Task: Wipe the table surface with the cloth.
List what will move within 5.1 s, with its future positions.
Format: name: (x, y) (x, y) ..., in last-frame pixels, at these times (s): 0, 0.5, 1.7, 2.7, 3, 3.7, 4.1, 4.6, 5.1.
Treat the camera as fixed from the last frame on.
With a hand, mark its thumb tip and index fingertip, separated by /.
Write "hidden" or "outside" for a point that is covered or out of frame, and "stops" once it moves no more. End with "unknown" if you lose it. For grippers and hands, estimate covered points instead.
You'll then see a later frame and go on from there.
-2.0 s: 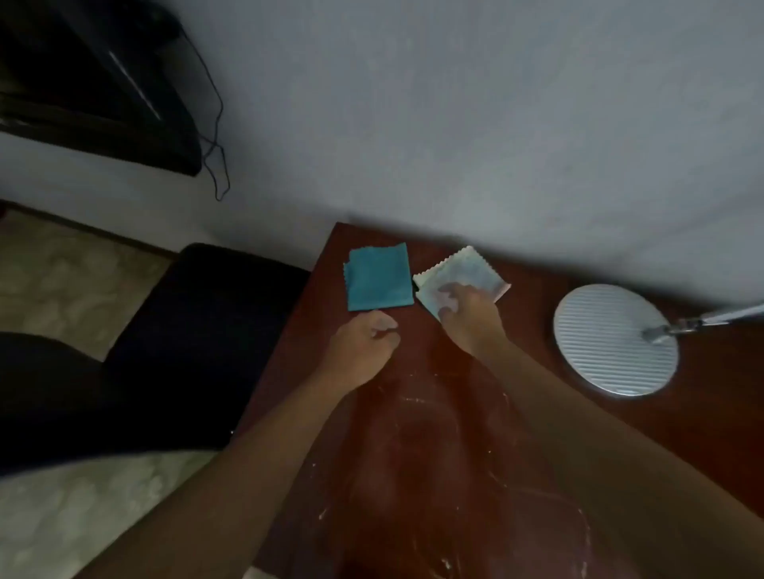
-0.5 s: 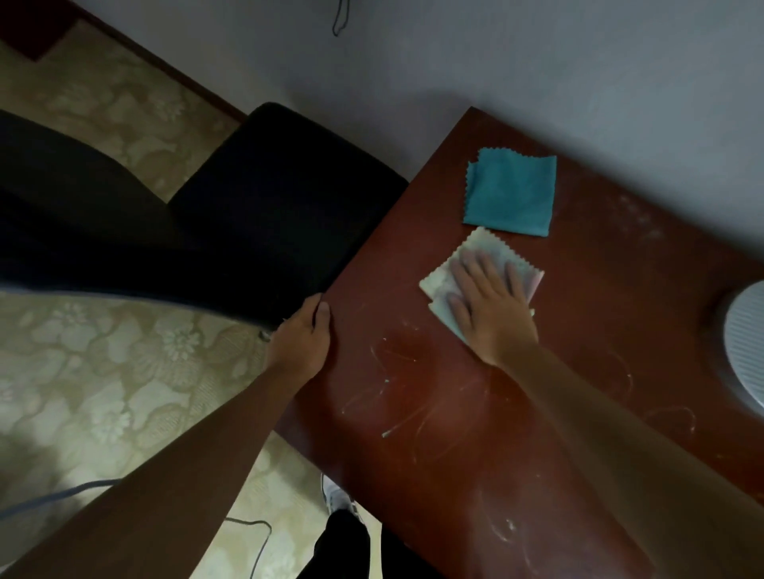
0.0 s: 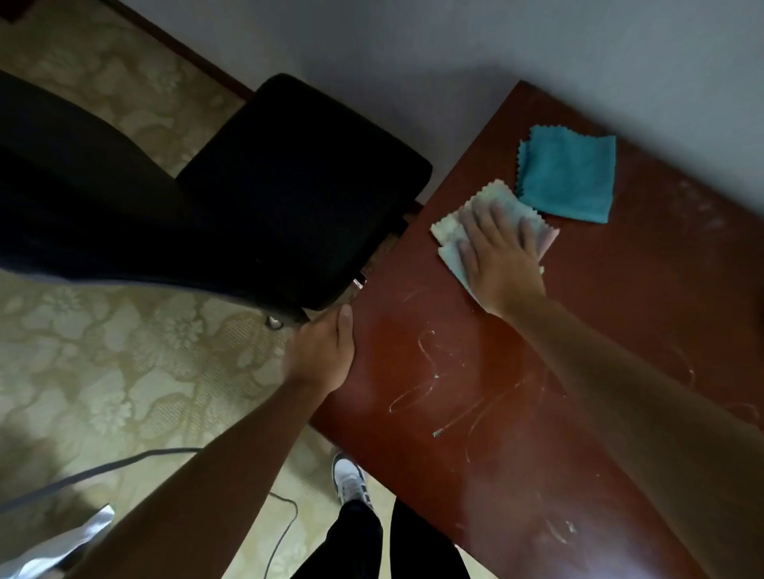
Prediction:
pale green cleaning cloth: (494, 242) (434, 259) (435, 305) (537, 272) (476, 349) (501, 333) (534, 338) (517, 364) (461, 410)
left hand: (344, 306)/(348, 325) (344, 311)/(347, 332) (354, 317)/(354, 316) (392, 341)/(374, 302) (395, 342)/(375, 301) (395, 343)/(374, 301) (395, 347)/(375, 304) (393, 347)/(374, 304) (396, 346)/(382, 309)
right hand: (470, 239)/(474, 207) (407, 268)/(412, 232) (404, 311)/(413, 272) (507, 270)/(518, 237) (448, 371)/(440, 331) (466, 340)/(477, 299) (501, 336)/(514, 298) (480, 364)/(498, 324) (427, 423)/(438, 375)

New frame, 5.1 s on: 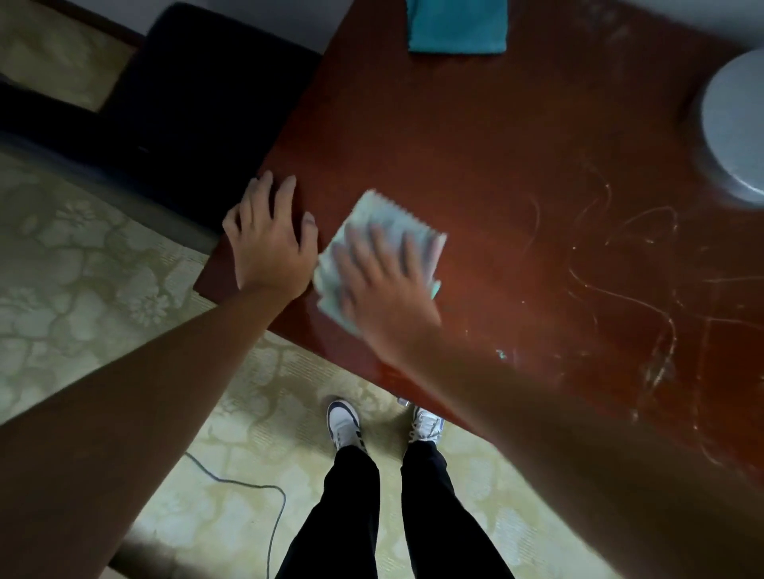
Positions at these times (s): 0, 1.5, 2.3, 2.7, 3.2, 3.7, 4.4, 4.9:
pale green cleaning cloth: (380, 265) (514, 194) (570, 182) (552, 167) (551, 207) (536, 281) (526, 315) (540, 287)
left hand: (304, 215)/(285, 181) (444, 223)/(428, 192) (445, 222)/(428, 190) (445, 222)/(428, 191) (449, 225)/(431, 192) (456, 231)/(436, 194) stops
right hand: (343, 279)/(353, 237) (487, 218)/(477, 182) (533, 194)/(537, 156) (517, 171)/(522, 138) (518, 211)/(521, 178) (506, 282)/(512, 247) (493, 326)/(490, 284) (502, 289)/(507, 249)

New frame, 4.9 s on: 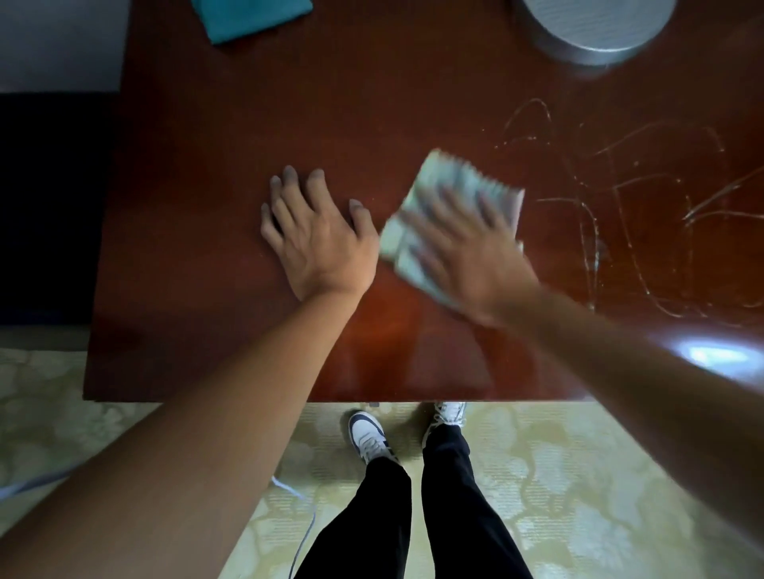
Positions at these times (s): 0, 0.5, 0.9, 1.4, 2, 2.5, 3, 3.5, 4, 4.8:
pale green cleaning cloth: (452, 227) (418, 153) (381, 163) outside outside outside (472, 39) (537, 130) (561, 214) (579, 186)
left hand: (348, 207)/(314, 180) (348, 195)/(314, 175) (342, 179)/(317, 167) (355, 68)/(322, 50) (355, 63)/(321, 48) (357, 67)/(323, 46) (406, 87)/(381, 65) (470, 192)/(450, 165) (478, 196)/(451, 166) (483, 204)/(460, 169)
right hand: (418, 246)/(406, 204) (386, 170)/(378, 132) (355, 195)/(331, 161) outside outside (411, 13)/outside (456, 63)/(433, 36) (516, 158)/(495, 120) (531, 242)/(506, 201) (548, 204)/(539, 158)

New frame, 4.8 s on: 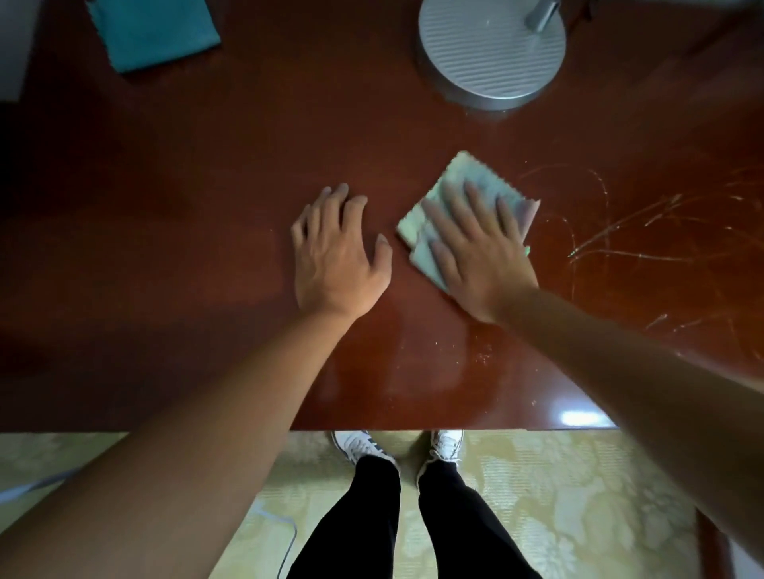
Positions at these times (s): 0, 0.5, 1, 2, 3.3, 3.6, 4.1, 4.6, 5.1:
pale green cleaning cloth: (467, 224) (416, 330) (395, 332) (479, 245) (449, 142) (529, 205) (542, 239) (542, 258) (539, 284)
left hand: (377, 239)/(359, 203) (331, 328)/(325, 284) (319, 325)/(317, 281) (433, 274)/(424, 228) (469, 232)/(441, 204) (472, 235)/(446, 205) (469, 231)/(456, 200) (470, 236)/(463, 202) (465, 303)/(468, 259)
right hand: (437, 241)/(433, 195) (386, 356)/(375, 308) (360, 359)/(348, 313) (452, 271)/(430, 236) (436, 160)/(413, 133) (512, 230)/(487, 202) (522, 274)/(492, 240) (514, 288)/(494, 249) (514, 313)/(491, 274)

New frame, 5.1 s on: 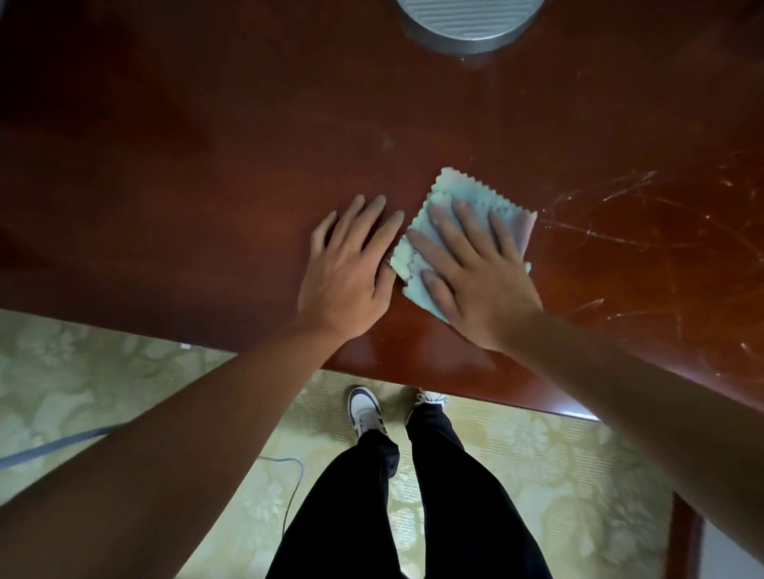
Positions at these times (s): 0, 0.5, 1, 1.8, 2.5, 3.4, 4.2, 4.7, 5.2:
pale green cleaning cloth: (463, 245) (435, 317) (378, 333) (434, 312) (663, 363) outside outside outside outside
left hand: (383, 253)/(394, 209) (378, 254)/(393, 215) (329, 263)/(340, 226) (376, 292)/(409, 260) (652, 325)/(663, 320) outside (746, 380)/(757, 352) (740, 383)/(753, 351) (734, 385)/(754, 350)
right hand: (430, 270)/(419, 229) (396, 340)/(390, 293) (345, 365)/(335, 318) (390, 328)/(398, 286) (628, 373)/(630, 327) outside outside outside outside

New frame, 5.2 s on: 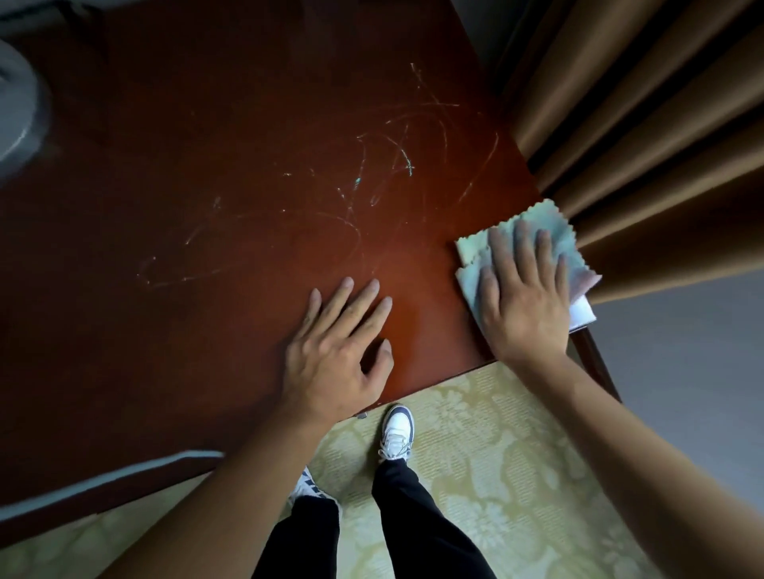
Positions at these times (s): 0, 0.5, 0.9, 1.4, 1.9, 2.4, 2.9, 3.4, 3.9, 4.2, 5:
pale green cleaning cloth: (526, 266) (391, 321) (131, 369) (89, 302) outside (42, 216) (90, 179) (112, 167) (147, 136) (167, 212) (126, 149)
left hand: (379, 337)/(383, 298) (268, 327)/(271, 298) (51, 318)/(47, 287) (42, 324)/(42, 293) (62, 333)/(52, 300) (74, 339)/(59, 309) (64, 332)/(53, 303) (56, 325)/(49, 297) (82, 244)/(70, 219) (94, 241)/(79, 217) (86, 239)/(75, 214)
right hand: (492, 270)/(501, 232) (358, 337)/(363, 288) (100, 404)/(92, 361) (71, 341)/(49, 295) outside (32, 247)/(16, 230) (65, 202)/(62, 170) (73, 186)/(83, 155) (119, 161)/(114, 135) (148, 246)/(121, 223) (108, 179)/(86, 151)

